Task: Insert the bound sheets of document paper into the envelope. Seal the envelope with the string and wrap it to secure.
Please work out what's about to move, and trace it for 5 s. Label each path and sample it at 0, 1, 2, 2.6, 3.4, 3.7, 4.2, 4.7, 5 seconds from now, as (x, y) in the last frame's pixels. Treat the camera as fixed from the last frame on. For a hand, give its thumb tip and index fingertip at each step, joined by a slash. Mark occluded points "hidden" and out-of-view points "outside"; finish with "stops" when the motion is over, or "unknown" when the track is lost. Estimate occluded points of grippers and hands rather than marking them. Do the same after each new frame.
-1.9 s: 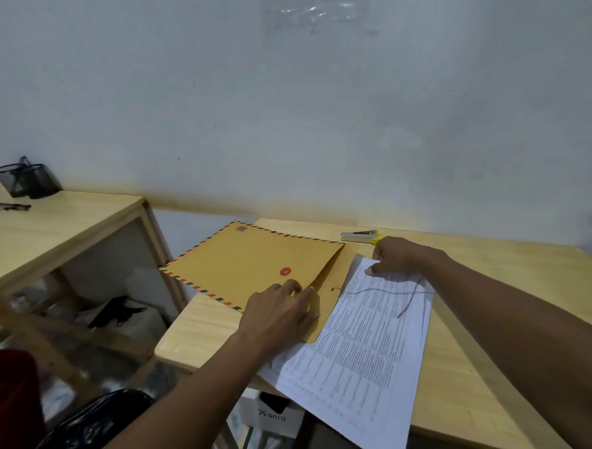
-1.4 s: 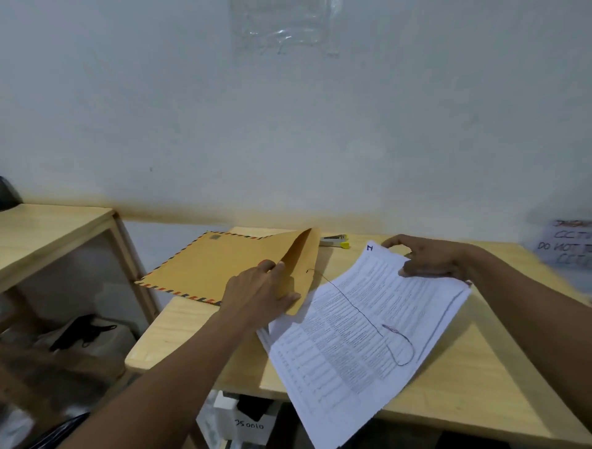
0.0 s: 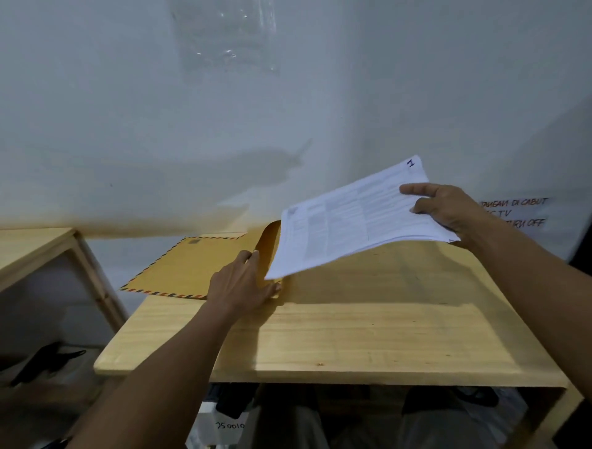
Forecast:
brown string-tie envelope: (204, 266) (228, 263) (227, 262) (229, 267) (230, 270) (231, 270) (231, 276) stops
stapled white document sheets: (352, 220) (310, 261) (284, 264) hidden hidden hidden hidden hidden hidden
left hand: (280, 285)/(256, 250) (305, 297)/(282, 251) (302, 304)/(280, 253) (296, 294)/(278, 274) (279, 290)/(270, 292) (272, 304)/(254, 291) (263, 319)/(233, 285) (274, 307)/(236, 286) (273, 308)/(233, 282)
right hand: (412, 209)/(400, 190) (328, 249)/(326, 235) (299, 253)/(300, 254) (305, 269)/(304, 277) (280, 240)/(281, 248) (270, 237)/(273, 243) (235, 273)/(238, 272) (238, 287)/(238, 286) (242, 282)/(245, 282)

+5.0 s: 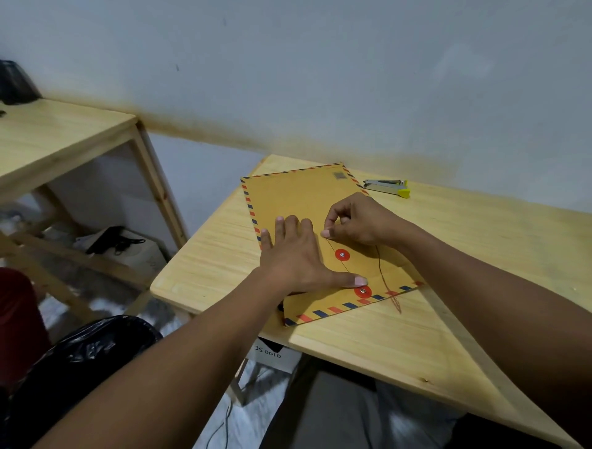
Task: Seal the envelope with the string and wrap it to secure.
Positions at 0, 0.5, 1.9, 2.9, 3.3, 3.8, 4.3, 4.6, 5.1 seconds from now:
brown string-tie envelope: (314, 222) (317, 226) (317, 229) (319, 232) (323, 237) (321, 235) (324, 245) (368, 257) (588, 139)
left hand: (363, 279)/(309, 227) (360, 281)/(308, 225) (332, 305)/(309, 230) (359, 294)/(308, 228) (342, 296)/(308, 230) (336, 299)/(310, 230) (331, 312)/(324, 297) (308, 257)/(340, 249) outside
right hand: (322, 231)/(325, 231) (351, 232)/(356, 232) (330, 261)/(332, 257) (379, 263)/(375, 262) (371, 302)/(358, 292) (344, 262)/(347, 256) (395, 298)/(382, 281) (455, 234)/(440, 235) outside

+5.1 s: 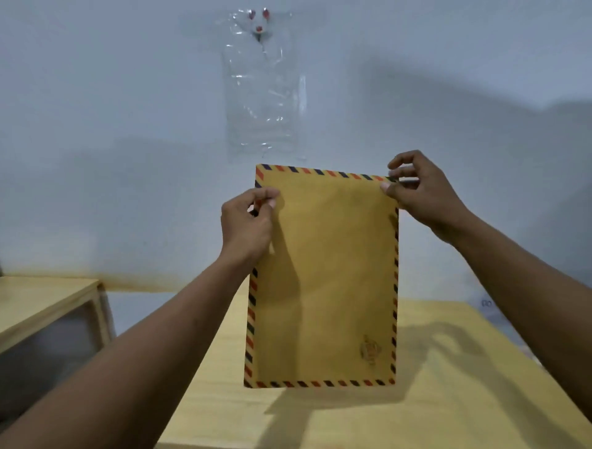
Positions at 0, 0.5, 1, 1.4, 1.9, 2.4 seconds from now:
brown string-tie envelope: (324, 278) (393, 298) (393, 334) (392, 339) (385, 342) (385, 342)
grey and yellow stapler: (310, 304) (310, 304) (310, 304) (310, 304) (316, 312) (306, 341)
left hand: (270, 199)/(279, 192) (341, 251)/(339, 241) (358, 327)/(350, 317) (346, 316)/(340, 307) (312, 312)/(309, 306) (309, 338)/(295, 336)
right hand: (382, 183)/(387, 168) (423, 267)/(422, 259) (420, 319)/(416, 312) (369, 328)/(372, 317) (368, 329)/(371, 318) (353, 336)/(360, 325)

